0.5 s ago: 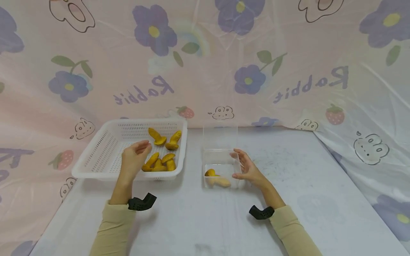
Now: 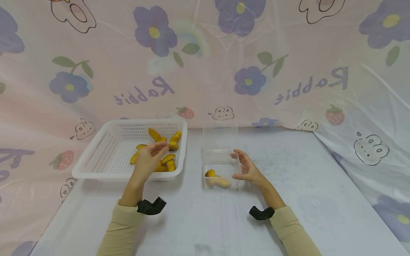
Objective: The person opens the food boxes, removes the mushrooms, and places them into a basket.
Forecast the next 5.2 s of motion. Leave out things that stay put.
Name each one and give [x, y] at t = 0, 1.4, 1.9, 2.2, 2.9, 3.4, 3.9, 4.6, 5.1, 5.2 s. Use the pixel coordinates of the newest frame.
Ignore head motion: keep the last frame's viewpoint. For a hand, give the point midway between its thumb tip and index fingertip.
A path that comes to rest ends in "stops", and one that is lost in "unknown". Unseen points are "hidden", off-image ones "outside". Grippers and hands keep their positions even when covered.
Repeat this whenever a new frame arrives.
yellow mushroom: [217, 178] [217, 178] [217, 178] [217, 178] [217, 178] [219, 180] [220, 174] [217, 161] [205, 156] [201, 155]
left hand: [168, 146] [211, 156] [225, 164] [225, 167] [219, 172] [215, 177] [217, 175] [211, 164] [199, 161] [196, 161]

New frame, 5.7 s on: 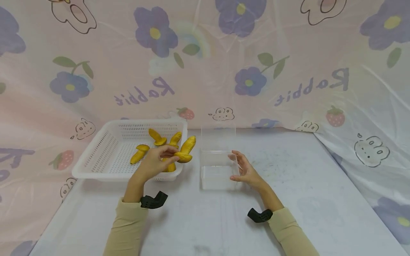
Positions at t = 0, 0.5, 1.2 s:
yellow mushroom: [186, 150] [169, 145] [145, 144]
left hand: [180, 157] [162, 154] [139, 152]

